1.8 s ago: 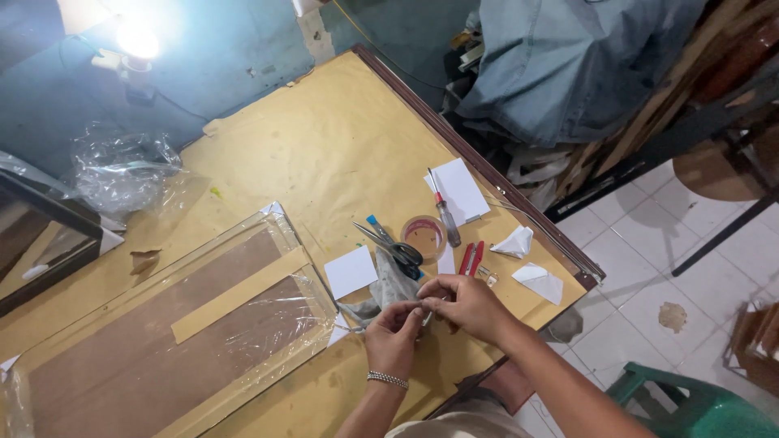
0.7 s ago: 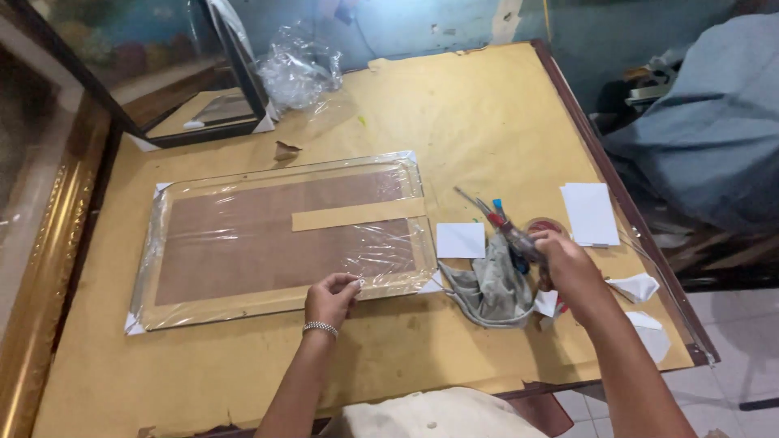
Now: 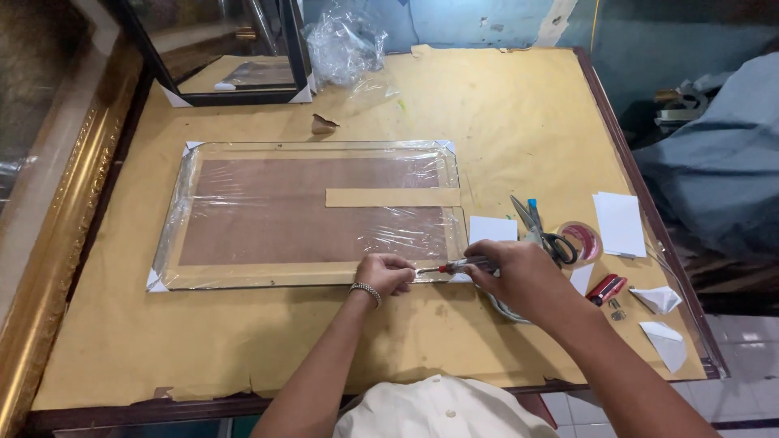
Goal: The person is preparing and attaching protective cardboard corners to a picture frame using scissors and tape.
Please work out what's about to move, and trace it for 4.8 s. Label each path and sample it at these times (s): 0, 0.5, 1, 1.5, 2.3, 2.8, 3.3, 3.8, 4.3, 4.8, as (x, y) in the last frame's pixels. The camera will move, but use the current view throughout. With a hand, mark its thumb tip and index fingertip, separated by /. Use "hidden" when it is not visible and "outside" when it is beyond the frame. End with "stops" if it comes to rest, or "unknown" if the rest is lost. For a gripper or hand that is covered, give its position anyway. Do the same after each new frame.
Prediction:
screwdriver with clear and red handle: (453, 268) (449, 244) (431, 243) (452, 251) (466, 242) (419, 263) (389, 250) (390, 242) (426, 248) (436, 259)
small metal frame hanger: (416, 274) (413, 269) hidden hidden (417, 258) hidden hidden hidden hidden (428, 247)
left hand: (412, 277)/(415, 270) (412, 270)/(413, 264) (412, 244)/(413, 244) (430, 249)/(428, 245) (407, 245)/(406, 243) (408, 253)/(412, 254) (378, 245)/(383, 249) (376, 239)/(373, 239) (415, 243)/(412, 239) (429, 248)/(427, 250)
right hand: (473, 269)/(467, 254) (475, 248)/(472, 239) (428, 277)/(430, 271) (468, 232)/(459, 247) (459, 245)/(452, 241) (438, 250)/(410, 240) (436, 194)/(428, 179) (439, 197)/(440, 196) (436, 238)/(432, 224) (438, 246)/(435, 242)

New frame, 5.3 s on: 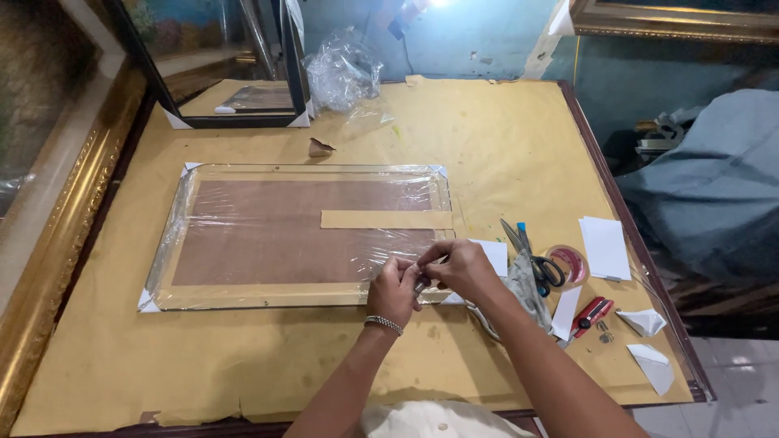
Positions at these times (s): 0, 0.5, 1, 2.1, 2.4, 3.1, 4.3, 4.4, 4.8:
screwdriver with clear and red handle: (422, 282) (423, 279) (424, 279) (424, 277) (407, 266) (397, 265) (419, 279) stops
small metal frame hanger: (416, 268) (416, 264) (418, 263) (416, 261) (393, 261) (383, 262) (411, 265) stops
left hand: (416, 268)/(417, 269) (415, 264)/(418, 265) (414, 265)/(419, 264) (412, 265)/(413, 264) (395, 264)/(396, 264) (385, 261)/(386, 258) (404, 265)/(407, 263) stops
right hand: (425, 271)/(418, 264) (429, 271)/(423, 266) (430, 273)/(424, 260) (424, 264)/(420, 256) (450, 247)/(450, 236) (417, 254)/(420, 250) (421, 269)/(419, 256) stops

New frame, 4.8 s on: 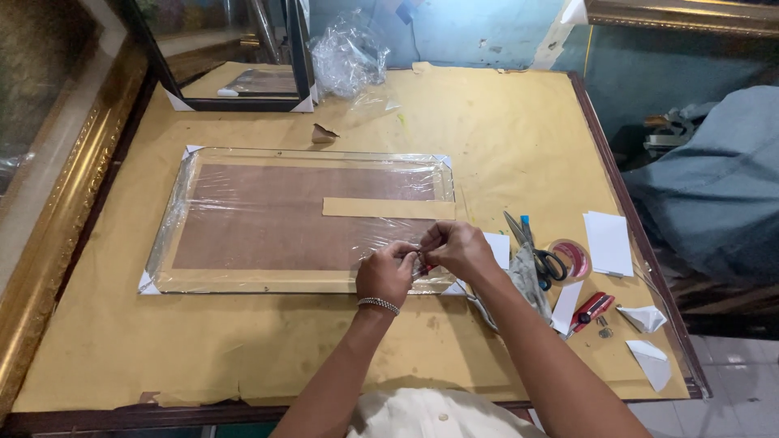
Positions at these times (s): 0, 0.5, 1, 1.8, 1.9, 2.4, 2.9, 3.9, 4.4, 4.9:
screwdriver with clear and red handle: (424, 269) (418, 273) (431, 254) (445, 270) (445, 274) (441, 279) (440, 278) (436, 278) (433, 273) (422, 271)
small metal frame hanger: (416, 254) (397, 253) (401, 255) (401, 282) stops
left hand: (412, 257)/(415, 253) (401, 254)/(400, 251) (400, 255)/(400, 252) (397, 283)/(403, 279) (398, 283)/(403, 278) (397, 284)/(402, 278) (397, 282)/(402, 278) (397, 283)/(402, 277) (403, 288)/(411, 282) (396, 286)/(403, 279)
right hand: (423, 263)/(421, 249) (419, 250)/(439, 233) (409, 258)/(401, 267) (469, 281)/(460, 263) (465, 283)/(455, 266) (460, 288)/(452, 272) (459, 290)/(451, 275) (455, 287)/(446, 270) (451, 276)/(438, 259) (438, 273)/(423, 262)

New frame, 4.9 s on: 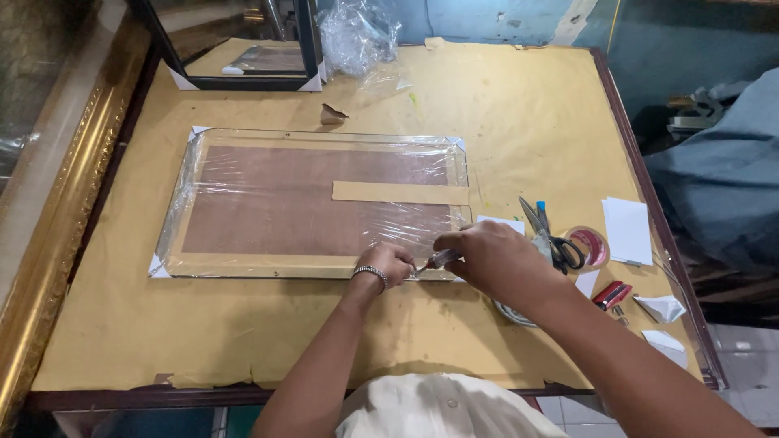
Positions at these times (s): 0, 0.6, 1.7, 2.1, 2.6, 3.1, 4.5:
screwdriver with clear and red handle: (437, 260) (422, 265) (432, 264) (433, 265) (434, 265) (433, 268) (412, 263)
small metal frame hanger: (414, 274) (410, 274) (410, 276) (410, 276) (411, 275) (404, 276) (390, 274)
left hand: (408, 273)/(415, 266) (409, 273)/(413, 267) (417, 286)/(402, 268) (415, 290)/(405, 269) (415, 286)/(410, 269) (413, 283)/(408, 274) (399, 278)/(394, 271)
right hand: (453, 263)/(438, 251) (425, 264)/(440, 266) (435, 252)/(453, 253) (459, 265)/(431, 260) (452, 267)/(432, 269) (456, 269)/(434, 273) (419, 266)/(416, 259)

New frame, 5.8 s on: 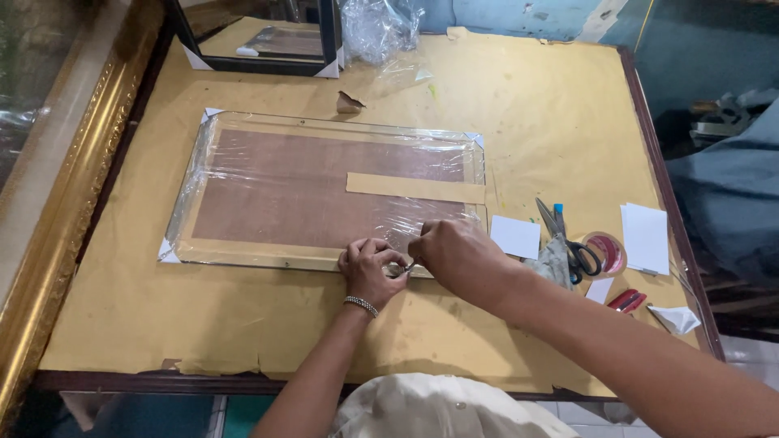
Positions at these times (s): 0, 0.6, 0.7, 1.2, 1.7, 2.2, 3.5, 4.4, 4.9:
screwdriver with clear and red handle: (414, 262) (431, 260) (429, 262) (437, 246) (458, 216) (457, 243) (446, 266) (427, 262) (426, 261)
small metal frame hanger: (396, 270) (399, 269) (399, 270) (401, 268) (400, 264) (406, 258) (405, 265) stops
right hand: (423, 253)/(427, 261) (446, 262)/(435, 253) (448, 263)/(433, 264) (460, 243)/(440, 248) (487, 226)/(480, 216) (490, 250)/(485, 240) (468, 276)/(451, 261) (438, 265)/(427, 265) (433, 267)/(446, 246)

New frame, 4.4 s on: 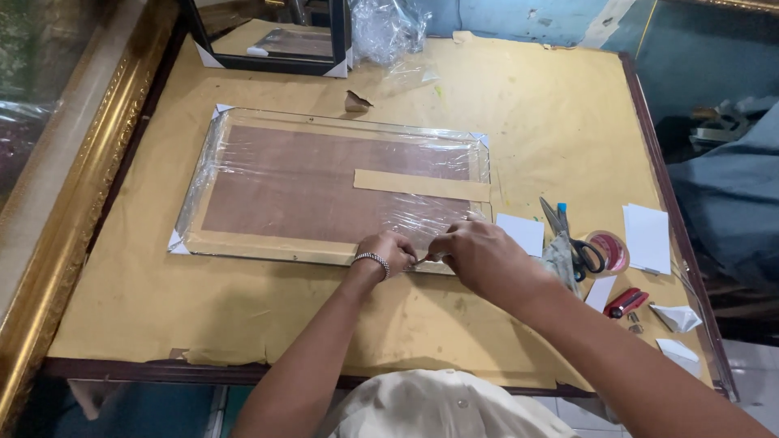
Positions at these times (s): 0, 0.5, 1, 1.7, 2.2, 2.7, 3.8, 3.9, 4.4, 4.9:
right hand: (445, 259)/(434, 259) (439, 261)/(453, 241) (435, 252)/(450, 256) (427, 243)/(441, 249) (431, 255)/(435, 258) (439, 257)/(437, 258) (437, 259)/(441, 257) (441, 264)/(430, 251) (457, 254)/(434, 257) (440, 253)/(457, 240)

